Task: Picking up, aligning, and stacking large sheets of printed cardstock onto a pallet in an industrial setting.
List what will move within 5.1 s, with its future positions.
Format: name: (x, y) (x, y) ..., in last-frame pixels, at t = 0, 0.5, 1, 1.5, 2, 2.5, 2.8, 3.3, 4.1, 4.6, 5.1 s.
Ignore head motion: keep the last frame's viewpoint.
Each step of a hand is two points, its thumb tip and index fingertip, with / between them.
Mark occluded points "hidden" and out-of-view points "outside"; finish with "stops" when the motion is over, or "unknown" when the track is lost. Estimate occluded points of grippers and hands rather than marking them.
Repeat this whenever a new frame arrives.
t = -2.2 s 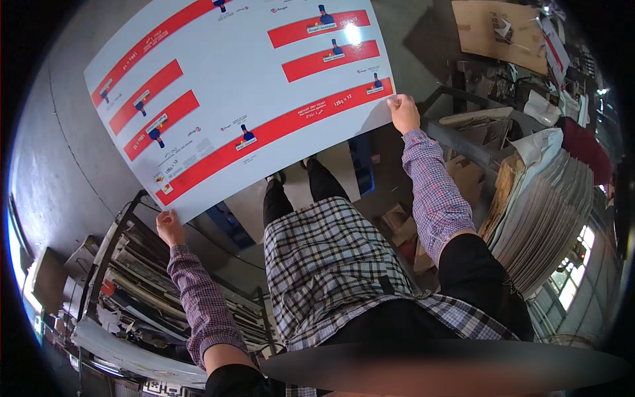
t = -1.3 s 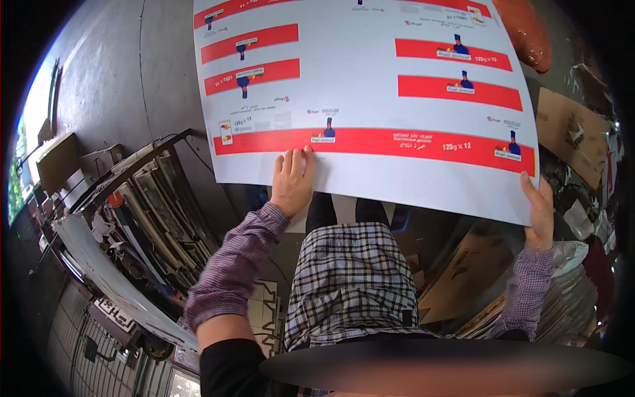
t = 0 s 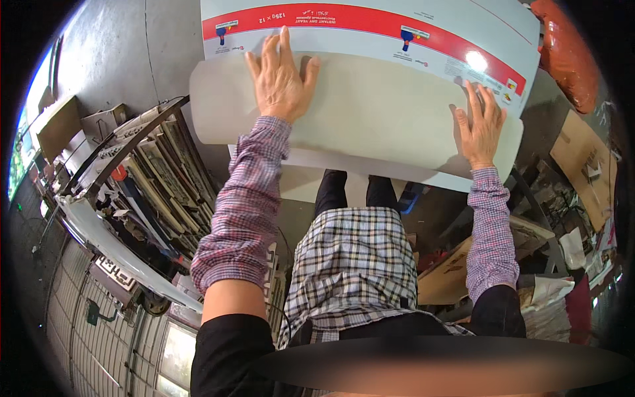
bundle of red-and-white printed cardstock: (357, 99) (342, 112) (373, 106) (352, 104) (365, 95) (350, 167) (395, 193) (387, 168) (405, 198) (408, 34) (428, 94)
left hand: (315, 61)/(284, 30) (196, 77)/(198, 80) (237, 154)/(240, 152) (228, 138)/(229, 127) (221, 115)/(212, 107) (342, 44)/(312, 55) (332, 99)/(319, 94) (286, 89)/(281, 83) (181, 122)/(176, 142) (200, 42)/(202, 47) (243, 43)/(244, 56)
right hand: (454, 109)/(467, 85) (468, 119)/(481, 83) (448, 193)/(437, 166) outside (438, 11)/(442, 8) (380, 206)/(407, 173) (465, 142)/(479, 140) (484, 140)/(490, 134) (527, 184)/(522, 189) (534, 113)/(525, 121) (543, 144)/(544, 152)

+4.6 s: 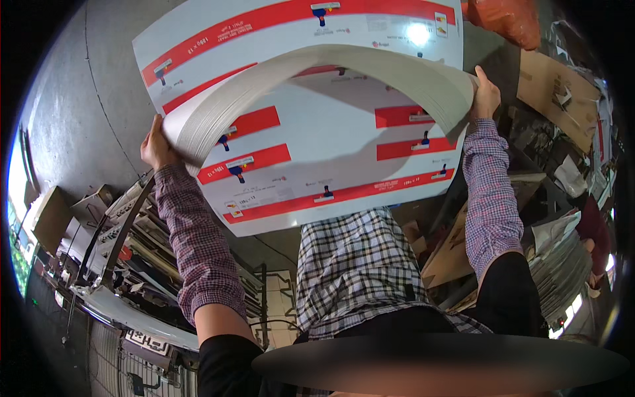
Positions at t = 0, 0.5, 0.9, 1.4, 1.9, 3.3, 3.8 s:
bundle of red-and-white printed cardstock: (322, 57) (363, 97) (359, 290) outside (526, 374) (536, 339) (534, 345)
left hand: (159, 115)/(163, 119) (197, 102)/(202, 113) (148, 214)/(149, 215) (508, 392)/(500, 361) unknown
right hand: (476, 68)/(471, 79) (497, 92)/(502, 99) (473, 233)/(466, 230) (426, 375)/(420, 370) (470, 394)/(469, 385) (467, 346)/(467, 343) (459, 282)/(461, 278)

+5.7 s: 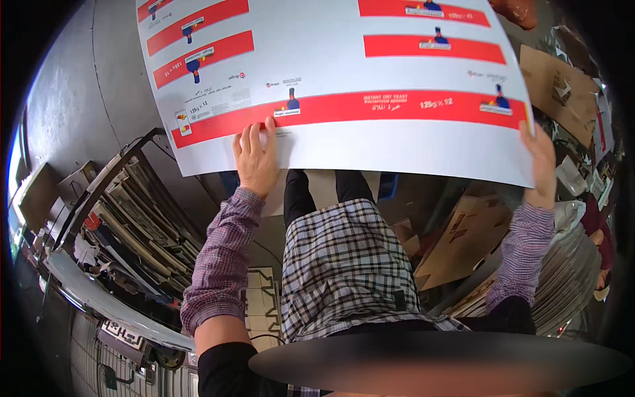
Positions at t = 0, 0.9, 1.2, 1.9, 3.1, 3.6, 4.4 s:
bundle of red-and-white printed cardstock: (308, 50) (314, 74) (303, 76) (320, 90) (310, 70) (286, 105) (326, 131)
left hand: (272, 150)/(269, 119) (228, 74)/(202, 38) (243, 48)/(209, 29) (163, 151)/(177, 151) (178, 135)/(177, 130) outside/(214, 8) (227, 79)/(223, 82)
right hand: (518, 123)/(506, 113) (450, 75)/(434, 40) (400, 48)/(403, 23) (453, 167)/(415, 141) outside (335, 154)/(348, 88) (425, 74)/(431, 69)

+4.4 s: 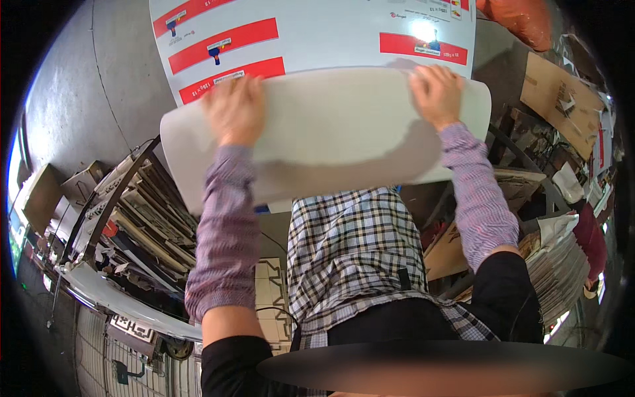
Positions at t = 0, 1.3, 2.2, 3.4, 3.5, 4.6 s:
bundle of red-and-white printed cardstock: (332, 131) outside (417, 217) (536, 229) (539, 240) (539, 222)
left hand: (239, 86)/(235, 88) (148, 58)/(145, 63) (224, 54)/(234, 63) (576, 123)/(578, 109) (572, 129)/(573, 119) (192, 98)/(191, 100)
right hand: (421, 76)/(427, 71) (480, 18)/(480, 32) (457, 234)/(449, 236) (480, 274)/(472, 271) (470, 277)/(468, 271) (406, 132)/(409, 129)

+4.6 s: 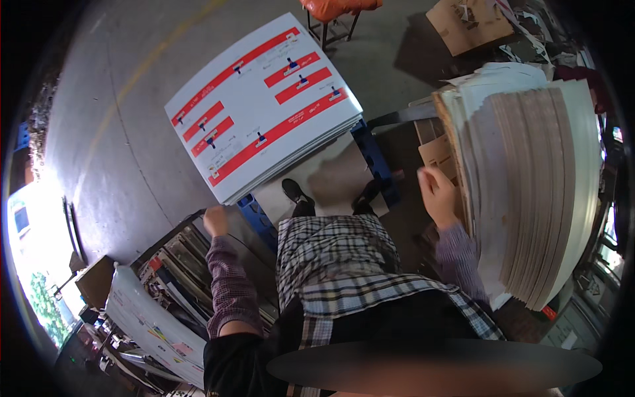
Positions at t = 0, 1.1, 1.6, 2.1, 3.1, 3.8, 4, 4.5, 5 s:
bundle of red-and-white printed cardstock: (253, 101) (267, 109) (260, 120) (254, 130) (265, 146) (277, 135) (268, 139) (251, 134) (233, 102)
left hand: (241, 199)/(241, 202) (261, 187)/(250, 175) (254, 162)/(254, 153) (239, 169)/(242, 159) (201, 163)/(190, 174) (217, 205)/(223, 205) (213, 192)/(220, 196) (204, 201)/(207, 199) (186, 117)/(185, 121)
right hand: (437, 180)/(440, 177) (364, 92)/(367, 94) (338, 125)/(327, 112) (332, 128)/(313, 129) (304, 107)/(297, 88) (264, 77)/(256, 68) (249, 81)/(254, 75) (242, 77)/(248, 74) (259, 94)/(251, 83)

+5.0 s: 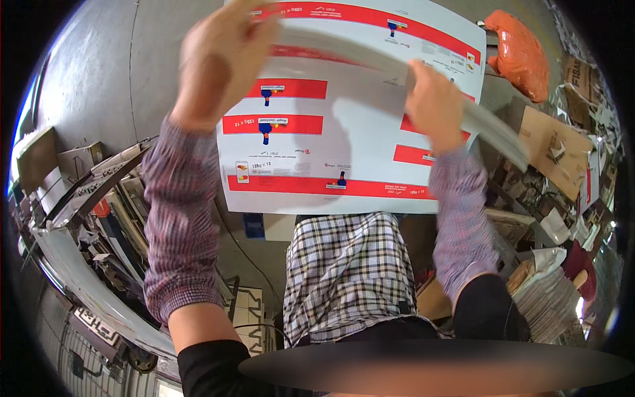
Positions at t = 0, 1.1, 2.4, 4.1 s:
bundle of red-and-white printed cardstock: (352, 52) (369, 139) (378, 36) (529, 386)
left hand: (282, 30)/(266, 33) (251, 100)/(246, 96) (204, 49)/(201, 54) unknown
right hand: (418, 91)/(415, 63) (445, 133)/(449, 129) (478, 95)/(475, 109) outside

